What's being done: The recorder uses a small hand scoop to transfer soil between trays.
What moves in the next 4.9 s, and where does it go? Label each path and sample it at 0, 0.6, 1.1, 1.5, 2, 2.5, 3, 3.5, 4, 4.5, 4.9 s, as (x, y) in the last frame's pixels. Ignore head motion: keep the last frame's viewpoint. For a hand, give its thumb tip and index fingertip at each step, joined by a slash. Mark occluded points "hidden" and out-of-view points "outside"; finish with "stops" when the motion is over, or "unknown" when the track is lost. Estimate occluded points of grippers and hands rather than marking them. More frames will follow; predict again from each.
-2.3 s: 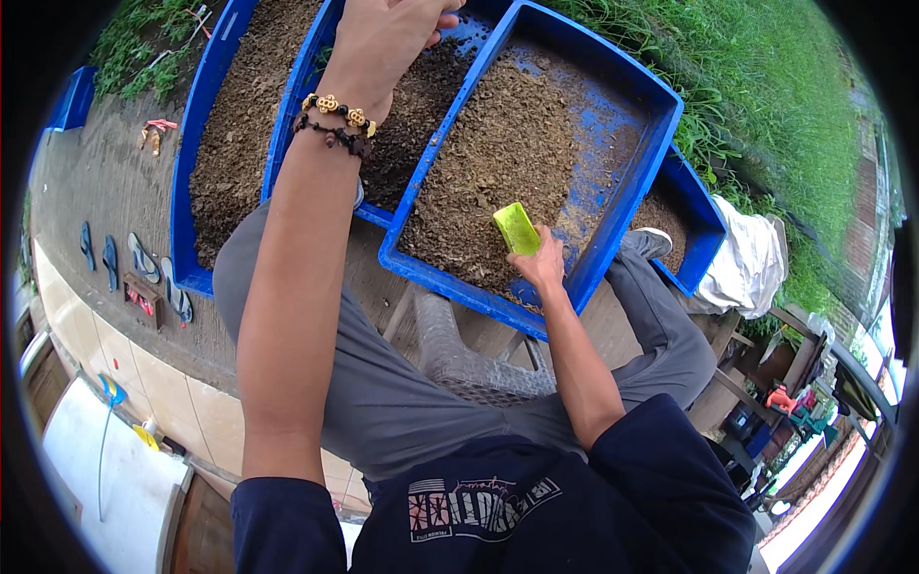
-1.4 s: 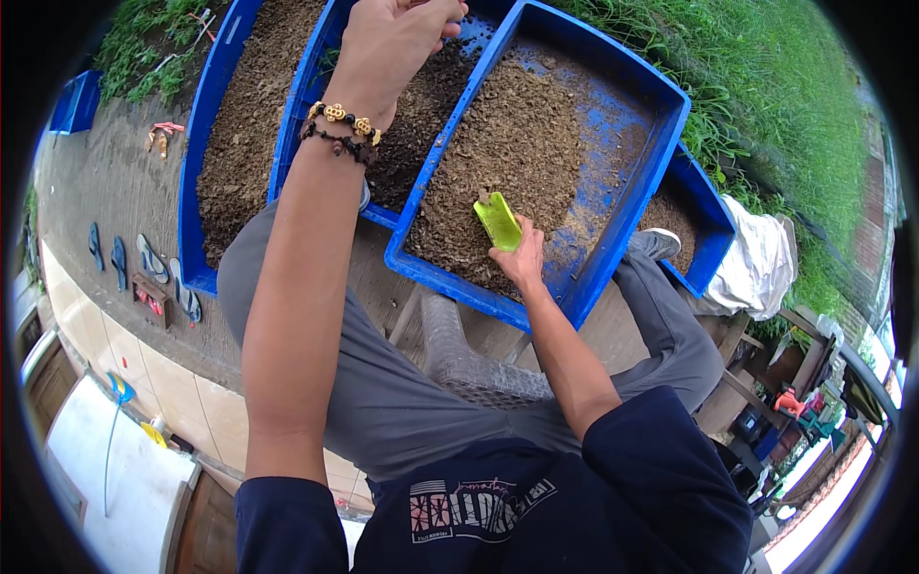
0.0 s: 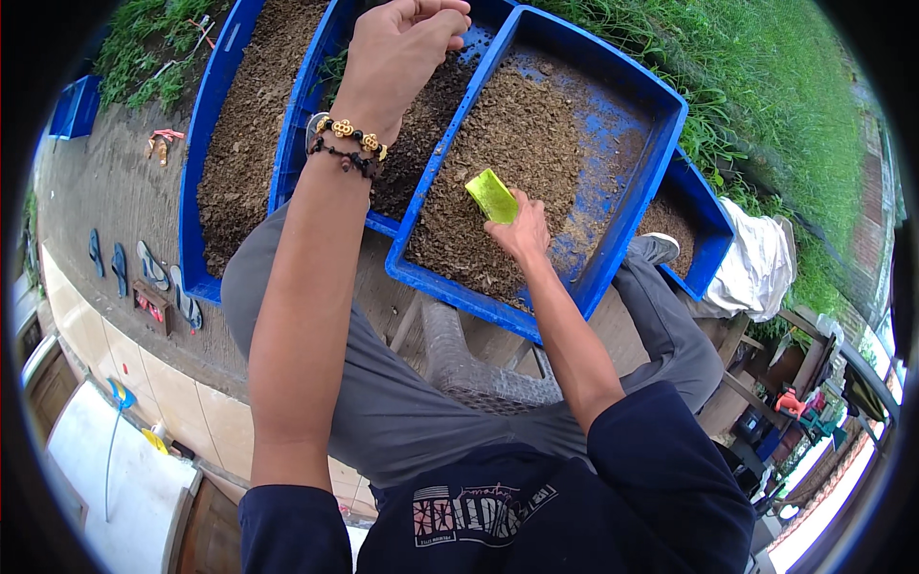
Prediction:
lime green plastic hand scoop: (492, 198) (471, 190) (482, 186) (465, 146) (473, 180) (476, 170) (480, 139) (559, 224) (570, 224) (588, 197) (586, 194)
left hand: (456, 15)/(465, 13) (463, 10)/(468, 11) (460, 15)/(466, 17) (453, 22)/(464, 17) (458, 13)/(463, 12) (466, 15)/(471, 16) (464, 18)/(468, 19) (465, 28)/(472, 20) (470, 40)/(476, 32) stops
right hand: (492, 228)/(516, 194) (474, 215)/(482, 174) (489, 214)/(491, 172) (468, 176)/(485, 138) (477, 204)/(490, 169) (479, 196)/(487, 160) (481, 162)/(504, 131) (542, 223)/(567, 225) (553, 222)/(564, 221) (592, 199)/(603, 194) (581, 196)/(595, 193)

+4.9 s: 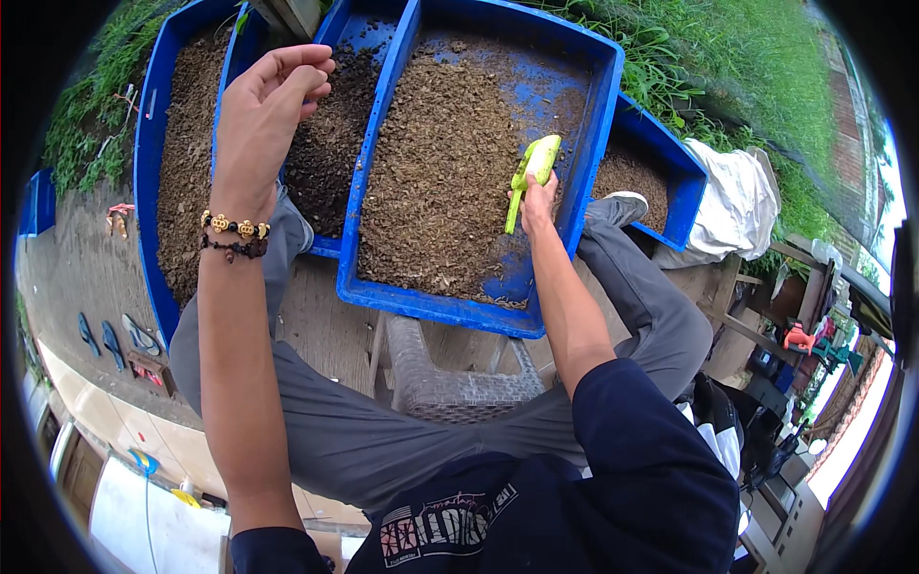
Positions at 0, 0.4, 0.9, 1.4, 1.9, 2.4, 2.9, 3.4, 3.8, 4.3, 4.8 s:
lime green plastic hand scoop: (534, 168) (531, 162) (502, 143) (451, 125) (344, 83) (469, 86) (531, 155) (497, 146) (458, 147) (335, 107) (529, 126)
left hand: (317, 66)/(328, 54) (315, 67)/(326, 52) (317, 65)/(327, 52) (314, 61)/(323, 51) (275, 58)/(289, 42) (291, 56)/(305, 40) (305, 63)/(316, 50) (307, 65)/(316, 50) (305, 61)/(319, 46) (294, 64)/(304, 48) (305, 63)/(317, 46)
right hand: (528, 171)/(545, 165) (523, 169)/(541, 163) (494, 151)/(514, 143) (464, 127)/(450, 123) (338, 118)/(376, 66) (458, 104)/(486, 76) (532, 166)/(540, 149) (496, 161)/(507, 141) (458, 164)/(468, 142) (328, 139)/(358, 99) (531, 133)/(539, 123)

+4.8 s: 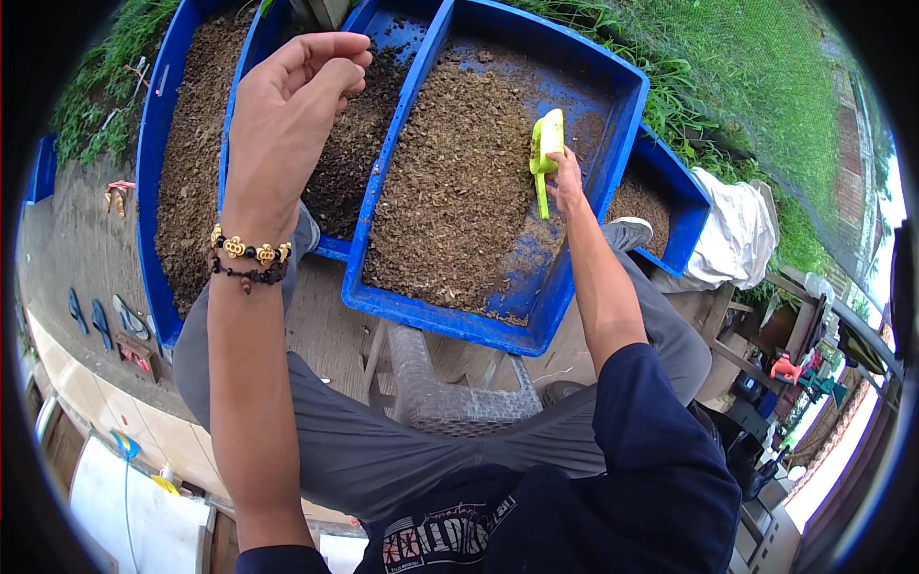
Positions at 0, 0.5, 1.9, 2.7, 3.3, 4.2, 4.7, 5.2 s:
lime green plastic hand scoop: (547, 145) (504, 133) (536, 133) (479, 139) (352, 129) (513, 126) (469, 142) (462, 119)
left hand: (353, 63)/(364, 45) (348, 65)/(360, 47) (351, 71)/(362, 53) (357, 66)/(364, 52) (354, 75)/(362, 53) (372, 73)/(379, 56) stops
right hand: (549, 153)/(556, 143) (501, 148)/(512, 132) (535, 139)/(546, 129) (481, 155)/(486, 136) (353, 145)/(385, 97) (512, 140)/(524, 123) (478, 158)/(484, 138) (454, 138)/(470, 122)

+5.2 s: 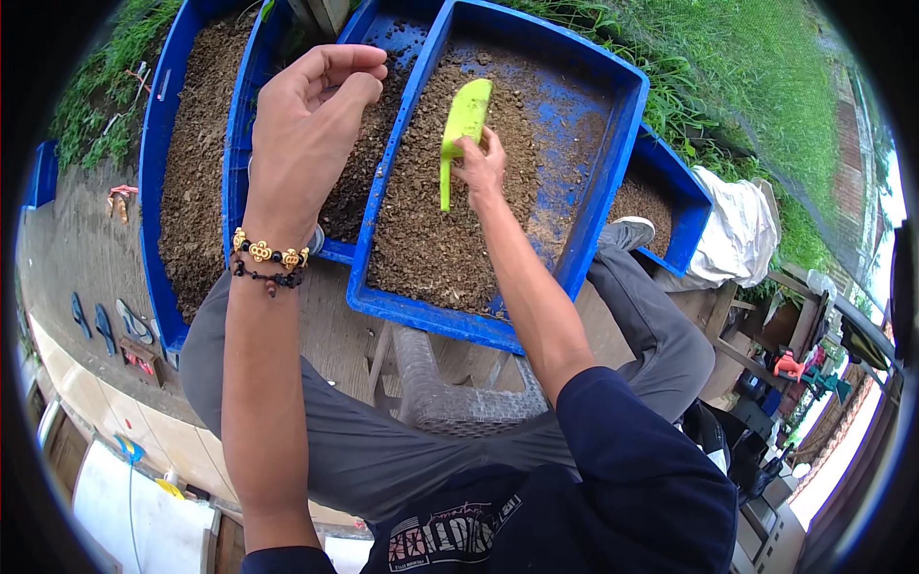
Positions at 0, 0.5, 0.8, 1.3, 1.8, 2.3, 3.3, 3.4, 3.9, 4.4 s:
lime green plastic hand scoop: (464, 122) (475, 92) (512, 112) (470, 111) (476, 152) (366, 137) (481, 84) (478, 88) (466, 138) (352, 118)
right hand: (456, 141)/(472, 125) (472, 111)/(492, 91) (518, 119)/(524, 110) (477, 123)/(480, 103) (492, 161)/(483, 150) (368, 149)/(387, 105) (489, 90)/(497, 82) (483, 95)/(489, 84) (480, 149)/(476, 137) (365, 138)/(385, 102)

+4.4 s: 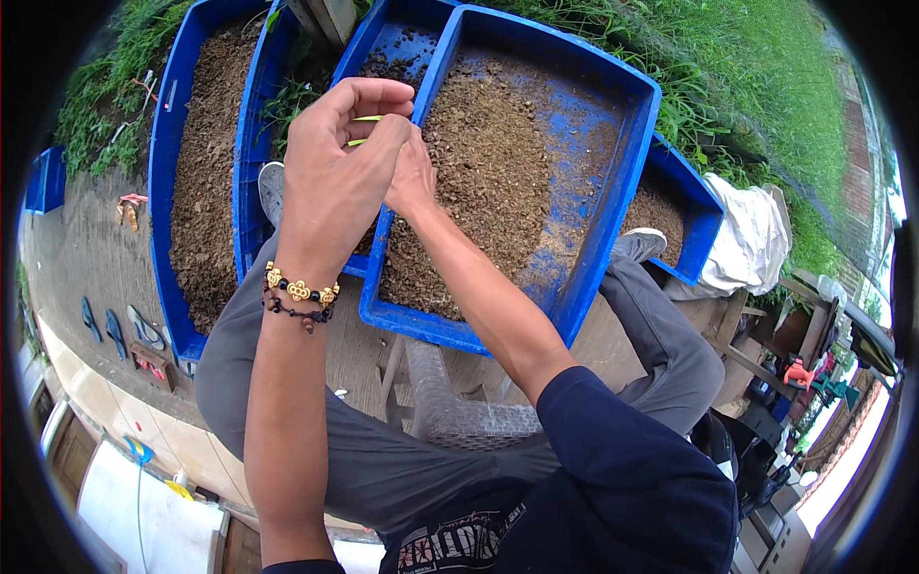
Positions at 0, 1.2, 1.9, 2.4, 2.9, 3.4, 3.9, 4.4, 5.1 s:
lime green plastic hand scoop: (365, 129) (467, 109) (505, 166) (508, 142) (485, 116) (509, 185) (468, 186) (433, 130) (493, 227)
right hand: (378, 151)/(399, 113) (479, 119)/(481, 100) (525, 177)/(517, 163) (502, 158)/(518, 143) (486, 143)/(513, 124) (506, 203)/(526, 187) (477, 198)/(478, 182) (424, 165)/(470, 131) (489, 246)/(505, 230)

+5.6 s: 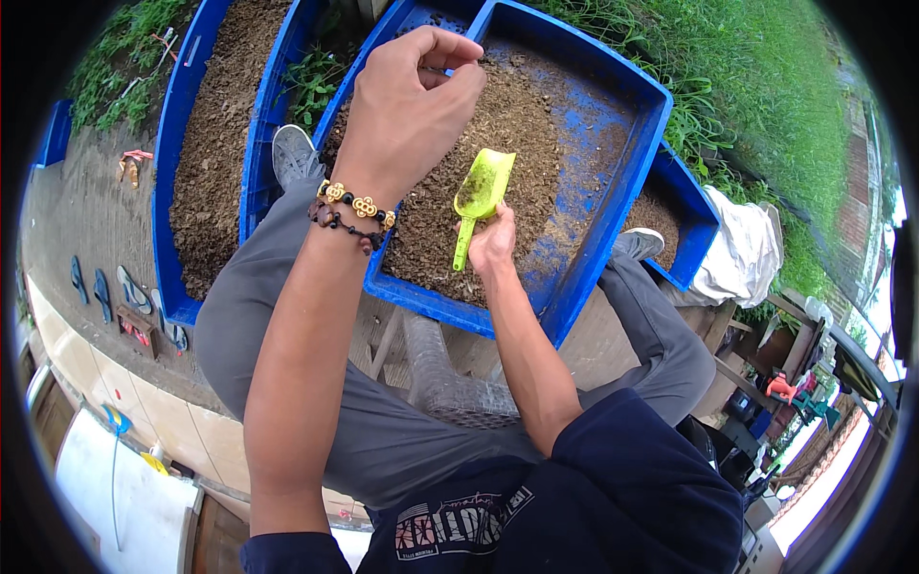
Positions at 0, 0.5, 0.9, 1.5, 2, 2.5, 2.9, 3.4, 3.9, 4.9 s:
lime green plastic hand scoop: (482, 189) (401, 184) (342, 183) (349, 188) (358, 179) (372, 199) (375, 188) (400, 77) (362, 171) (384, 181)
left hand: (467, 72)/(471, 58) (451, 63)/(456, 46) (335, 22)/(342, 10) (205, 63)/(222, 45) (190, 70)/(204, 53) (187, 78)/(202, 63) (177, 83)/(193, 63) (173, 85)/(189, 67) (190, 72)/(207, 52) (202, 69)/(219, 52)
right hand: (495, 200)/(486, 185) (385, 145)/(415, 120) (345, 214)/(365, 193) (356, 231)/(372, 223) (351, 218)/(360, 221) (341, 227)/(360, 226) (357, 212)/(373, 214) (382, 94)/(385, 99) (347, 192)/(351, 206) (361, 192)/(367, 202)

